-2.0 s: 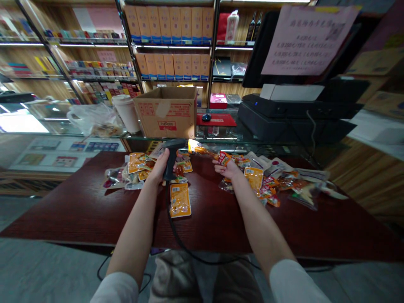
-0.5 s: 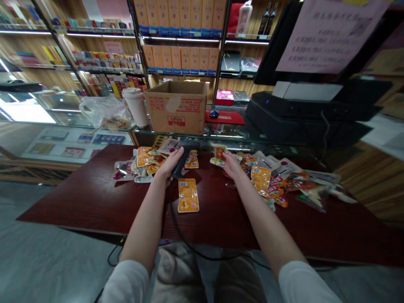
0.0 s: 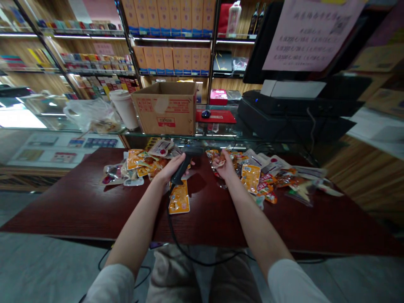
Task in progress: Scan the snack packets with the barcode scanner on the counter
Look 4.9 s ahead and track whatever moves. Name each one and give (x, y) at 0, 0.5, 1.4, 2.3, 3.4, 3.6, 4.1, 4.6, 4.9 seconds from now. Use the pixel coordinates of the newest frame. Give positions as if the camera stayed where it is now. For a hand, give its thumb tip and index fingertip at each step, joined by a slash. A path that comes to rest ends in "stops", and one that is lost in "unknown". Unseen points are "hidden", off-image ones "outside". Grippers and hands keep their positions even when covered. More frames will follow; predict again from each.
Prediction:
black barcode scanner: (187, 161) (191, 163) (179, 171) (168, 156) (159, 156) (157, 156) (157, 155) (156, 155) (165, 156)
flat orange snack packet: (179, 198) (179, 198) (179, 198) (185, 171) (212, 154) (219, 155) (232, 158) stops
flat orange snack packet: (183, 162) (183, 162) (183, 162) (183, 162) (183, 162) (183, 162) (183, 162) (187, 157) (202, 152)
left hand: (186, 152)/(192, 162) (194, 155)/(198, 163) (186, 157)/(185, 163) (168, 149)/(170, 154) unknown
right hand: (220, 149)/(221, 153) (224, 149)/(218, 149) (215, 156)/(217, 151) (187, 177)/(192, 171) (212, 159)/(216, 149) (214, 158)/(213, 152) (192, 161)/(196, 160) (187, 161)/(190, 158) (203, 153)/(206, 148)

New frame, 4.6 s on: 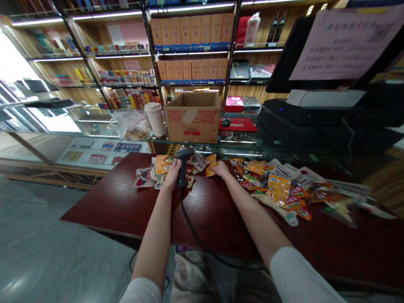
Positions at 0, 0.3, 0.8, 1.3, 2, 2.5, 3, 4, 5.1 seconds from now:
black barcode scanner: (184, 162) (193, 164) (212, 175) (191, 163) (157, 160) (169, 164) (183, 167) (209, 170) (218, 176)
flat orange snack packet: (211, 165) (229, 162) (238, 160) (247, 165) (252, 171) stops
white snack packet with red dot: (189, 155) (189, 155) (189, 155) (188, 155) (186, 154) (199, 167) (219, 175) (225, 176) (244, 163)
left hand: (182, 158)/(185, 161) (192, 160)/(196, 165) (213, 172)/(217, 178) (197, 168)/(193, 165) (162, 161)/(159, 160) (175, 166)/(173, 165) (188, 169)/(185, 164) (214, 169)/(212, 170) (223, 180)/(222, 178)
right hand: (210, 168)/(212, 165) (227, 162)/(229, 157) (240, 157)/(235, 156) (244, 165)/(248, 153) (183, 161)/(186, 152) (198, 179)/(198, 167) (223, 175)/(220, 171) (222, 185)/(226, 176) (241, 175)/(248, 153)

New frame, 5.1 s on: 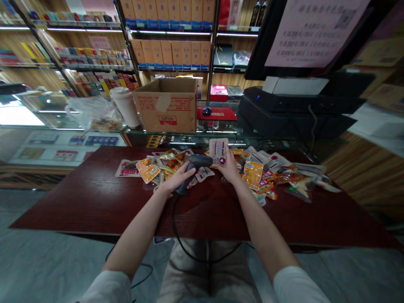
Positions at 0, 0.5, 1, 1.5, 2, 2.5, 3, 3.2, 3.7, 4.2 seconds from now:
black barcode scanner: (193, 167) (190, 164) (183, 163) (184, 160) (187, 161) (188, 161) (172, 155) (172, 155) (174, 155) (183, 161)
white snack packet with red dot: (218, 151) (229, 154) (241, 159) (239, 164) (239, 164) (239, 164) hidden hidden hidden hidden
white snack packet with red dot: (204, 173) (204, 173) (204, 173) (207, 168) (214, 157) (215, 156) (235, 158) (237, 159) (235, 162) hidden
clear and white snack packet: hidden hidden (195, 166) (195, 166) (195, 166) (195, 166) (195, 166) (195, 166) (200, 175) hidden
left hand: (196, 170)/(198, 168) (194, 164)/(191, 164) (187, 159)/(186, 161) (186, 158)/(186, 160) (190, 161)/(190, 161) (191, 163)/(190, 163) (176, 153)/(174, 155) (177, 154)/(175, 155) (178, 155)/(175, 155) (188, 162)/(187, 161)
right hand: (218, 164)/(225, 142) (226, 163)/(231, 147) (225, 165)/(222, 162) (207, 172)/(213, 166) (213, 166)/(220, 160) (215, 164)/(221, 154) (226, 163)/(226, 160) (220, 161)/(220, 156) (200, 177)/(206, 166) unknown

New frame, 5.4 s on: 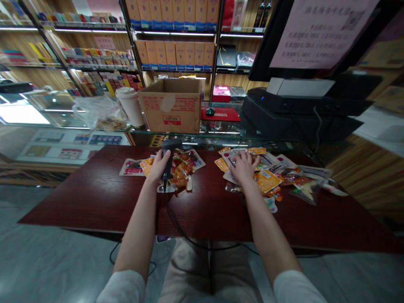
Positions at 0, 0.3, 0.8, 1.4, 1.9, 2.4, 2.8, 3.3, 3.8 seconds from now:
black barcode scanner: (169, 153) (169, 152) (167, 153) (180, 156) (184, 157) (191, 162) (192, 163) (170, 152) (171, 154)
white and magenta snack packet: (196, 159) (196, 159) (191, 157) (215, 149) (223, 155) (222, 154) (222, 155) (245, 158) (246, 156)
left hand: (173, 149)/(170, 153) (171, 150)/(169, 153) (171, 150)/(169, 154) (182, 154)/(183, 155) (185, 157)/(188, 157) (191, 162)/(194, 162) (192, 161)/(196, 165) (171, 148)/(172, 152) (172, 149)/(172, 154)
right hand: (232, 161)/(231, 158) (216, 168)/(217, 162) (194, 163)/(202, 158) (219, 157)/(219, 150) (230, 159)/(221, 157) (228, 160)/(219, 159) (227, 160)/(218, 157) (223, 162)/(225, 154) (198, 163)/(191, 154)

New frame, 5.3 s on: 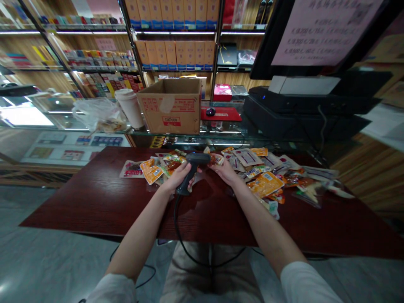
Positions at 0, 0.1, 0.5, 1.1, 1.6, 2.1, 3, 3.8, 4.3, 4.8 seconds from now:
black barcode scanner: (193, 166) (193, 166) (191, 163) (156, 158) (159, 158) (185, 165) (176, 163) (169, 160) (159, 157) (150, 156)
small orange and green snack packet: hidden hidden hidden (185, 170) (203, 160) (212, 158) hidden hidden hidden hidden
small reddish-brown snack packet: hidden hidden hidden hidden hidden hidden (199, 160) (197, 158) (218, 154) (217, 155)
small clear meat snack packet: hidden hidden hidden hidden hidden hidden hidden hidden (174, 156) (183, 156)
left hand: (193, 164)/(199, 166) (193, 164)/(199, 166) (191, 163)/(193, 163) (159, 155)/(157, 156) (164, 156)/(161, 157) (186, 166)/(187, 166) (178, 161)/(180, 161) (168, 157)/(174, 159) (157, 152)/(163, 158) (146, 150)/(155, 157)
right hand: (211, 167)/(212, 155) (210, 167)/(211, 156) (211, 164)/(211, 153) (195, 164)/(197, 157) (205, 157)/(200, 158) (215, 156)/(207, 153) (200, 166)/(198, 156) (207, 163)/(204, 155) (210, 163)/(211, 160) unknown

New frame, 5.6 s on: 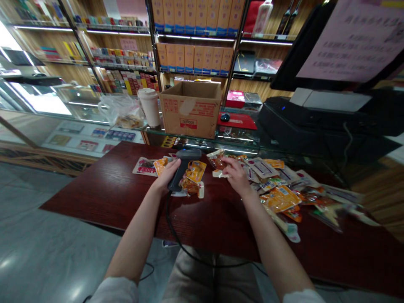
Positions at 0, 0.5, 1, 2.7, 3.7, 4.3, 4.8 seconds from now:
black barcode scanner: (184, 162) (190, 165) (175, 158) (187, 164) (192, 164) (172, 158) (170, 158)
small clear meat snack packet: (218, 161) (217, 163) (230, 162) (235, 162) stops
flat orange snack packet: (196, 171) (196, 171) (196, 171) (220, 162) (229, 160) (246, 166) (249, 170)
left hand: (183, 159)/(188, 164) (189, 164)/(192, 168) (174, 153)/(179, 158) (188, 161)/(193, 164) (191, 160)/(197, 167) (170, 153)/(175, 157) (168, 152)/(171, 156)
right hand: (227, 170)/(224, 176) (221, 171)/(219, 178) (226, 168)/(227, 166) (217, 169)/(220, 161) (225, 167)/(234, 151) (228, 169)/(227, 166) (207, 162)/(209, 154)

